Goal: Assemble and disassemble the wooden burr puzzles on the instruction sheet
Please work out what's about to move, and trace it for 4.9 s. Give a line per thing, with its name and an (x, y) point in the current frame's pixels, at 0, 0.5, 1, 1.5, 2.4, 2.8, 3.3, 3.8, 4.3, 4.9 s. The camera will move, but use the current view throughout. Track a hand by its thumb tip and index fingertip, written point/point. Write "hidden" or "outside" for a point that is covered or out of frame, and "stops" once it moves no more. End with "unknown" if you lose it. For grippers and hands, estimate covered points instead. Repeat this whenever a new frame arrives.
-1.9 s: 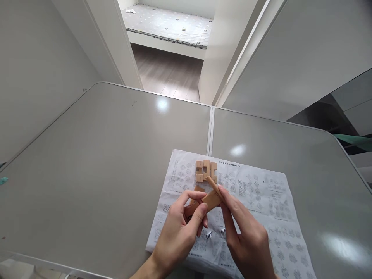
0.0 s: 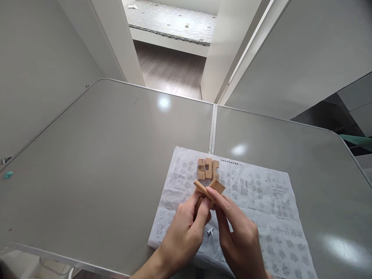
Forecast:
dark wooden slat marked 2: (213, 191) (213, 191) (179, 183) (178, 191) (194, 210) (205, 215) (198, 213) (211, 203) (275, 180) (277, 179)
dark wooden slat marked 3: (205, 191) (205, 192) (179, 184) (179, 191) (196, 214) (209, 218) (210, 220) (216, 210) (278, 176) (279, 175)
dark notched wooden slat marked 1: (200, 188) (200, 188) (200, 188) (196, 204) (207, 212) (203, 220) (203, 223) (213, 212) (278, 179) (281, 178)
left hand: (210, 197)/(212, 212) (212, 199)/(212, 214) (174, 191)/(177, 192) (175, 197)/(176, 200) (191, 213)/(196, 217) (190, 218)/(198, 220) (193, 217)/(201, 224) (195, 213)/(200, 186) (186, 201)/(188, 187) (186, 200)/(188, 183)
right hand: (221, 208)/(209, 189) (221, 207)/(209, 190) (207, 208)/(206, 188) (198, 218)/(197, 191) (212, 233)/(212, 193) (211, 241)/(204, 200) (212, 245)/(208, 210) (212, 232)/(221, 205) (272, 179)/(288, 177) (270, 177)/(286, 174)

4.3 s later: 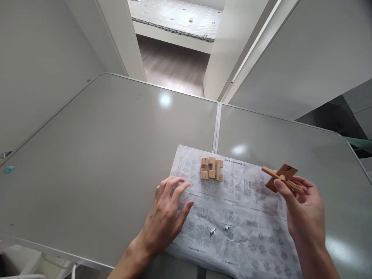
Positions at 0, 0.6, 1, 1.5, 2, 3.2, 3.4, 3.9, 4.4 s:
pale double-notched wooden block: (205, 168) (205, 168) (205, 168) (205, 168) (203, 166) (212, 166) (212, 164) (214, 171) (216, 171)
pale C-shaped wooden block: (219, 170) (219, 170) (219, 170) (219, 170) (218, 170) (229, 166) (227, 172) (219, 171) (216, 173)
left hand: (189, 200)/(191, 186) (189, 199)/(191, 182) (205, 197)/(200, 162) (218, 187)/(223, 145) (208, 177)/(215, 145) (219, 175)/(221, 153) (217, 177)/(221, 156) (217, 181)/(223, 159) (219, 178)/(228, 157)
right hand: (277, 180)/(293, 178) (274, 178)/(290, 174) (258, 182)/(283, 169) (223, 177)/(224, 158) (222, 178)/(228, 157) (241, 167)/(233, 162) (239, 171)/(231, 169) (234, 170)/(226, 167) (230, 174)/(227, 174)

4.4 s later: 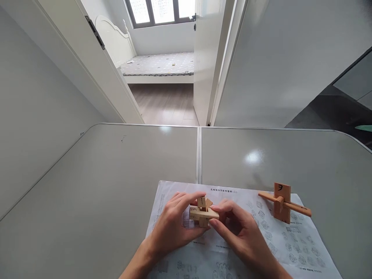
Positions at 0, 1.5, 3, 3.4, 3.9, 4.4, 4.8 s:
pale double-notched wooden block: (203, 212) (208, 204) (211, 213) (213, 209) (210, 206) (207, 211) (207, 212)
left hand: (206, 223)/(207, 197) (202, 219)/(205, 203) (207, 224)/(203, 222) (207, 222)/(206, 218) (206, 222)/(206, 213) (216, 240)/(205, 213) (216, 240)/(205, 218)
right hand: (212, 219)/(212, 216) (216, 218)/(216, 215) (210, 226)/(219, 230) (212, 223)/(221, 225) (213, 223)/(214, 220) (216, 220)/(212, 218) (216, 221)/(214, 223)

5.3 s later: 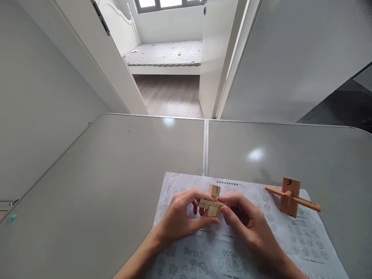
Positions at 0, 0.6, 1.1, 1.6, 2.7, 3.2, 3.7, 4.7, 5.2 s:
pale double-notched wooden block: (214, 201) (215, 199) (217, 199) (222, 200) (223, 200) (211, 189) (197, 184) (212, 205) (217, 211)
pale C-shaped wooden block: (212, 205) (211, 203) (211, 205) (212, 200) (210, 201) (203, 191) (204, 193) (212, 200) (215, 204)
pale notched wooden block marked 2: hidden hidden hidden hidden hidden (211, 210) (210, 210) (224, 212) (227, 209)
left hand: (221, 224)/(212, 206) (216, 219)/(210, 198) (214, 220)/(204, 193) (210, 211)/(210, 203) (213, 210)/(208, 214) (205, 194)/(203, 195) (198, 184)/(199, 190) (210, 206)/(213, 191) (219, 221)/(219, 194)
right hand: (223, 208)/(218, 205) (224, 208)/(223, 213) (225, 207)/(227, 218) (221, 209)/(221, 212) (220, 210)/(222, 216) (222, 208)/(219, 202) (210, 218)/(210, 194) (228, 215)/(219, 195) (230, 210)/(219, 197)

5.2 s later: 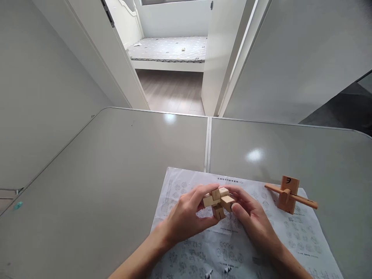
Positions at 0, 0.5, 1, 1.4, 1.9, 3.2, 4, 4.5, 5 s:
pale double-notched wooden block: (217, 204) (221, 209) (219, 208) (219, 215) (219, 213) (260, 190) (257, 183) stops
pale C-shaped wooden block: (215, 198) (220, 203) (218, 200) (218, 207) (214, 209) (257, 189) (253, 180) stops
pale notched wooden block marked 2: (227, 202) (225, 214) (221, 209) (221, 212) (221, 214) (263, 190) (257, 187) stops
left hand: (218, 214)/(219, 188) (221, 221)/(226, 194) (224, 228)/(226, 193) (230, 247)/(228, 202) (227, 235)/(226, 195) (184, 166)/(188, 157) (177, 164)/(179, 163) (171, 164)/(154, 174) (173, 166)/(151, 175)
right hand: (230, 203)/(219, 191) (227, 216)/(221, 207) (227, 205)/(218, 199) (229, 210)/(230, 222) (227, 202)/(238, 225) (263, 199)/(271, 207) (247, 205)/(243, 223) (223, 214)/(236, 237) (215, 222)/(221, 241)

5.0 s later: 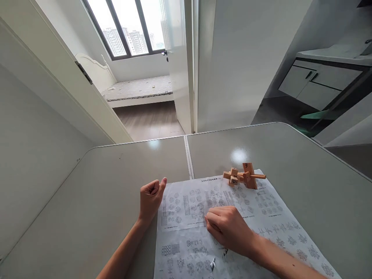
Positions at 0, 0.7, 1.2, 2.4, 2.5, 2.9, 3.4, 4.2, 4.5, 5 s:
left hand: (166, 181)/(149, 195) (162, 183)/(148, 194) (161, 185)/(147, 194) (152, 185)/(139, 196) (151, 185)/(138, 196) (148, 184)/(136, 196) (147, 186)/(136, 195) (148, 188)/(138, 193) stops
right hand: (211, 218)/(219, 232) (209, 219)/(215, 231) (217, 204)/(224, 215) (247, 167)/(254, 176) (250, 160)/(260, 169) (248, 162)/(272, 164) (254, 161)/(274, 161) (252, 174)/(256, 168) (251, 172)/(249, 172) (248, 173)/(251, 175)

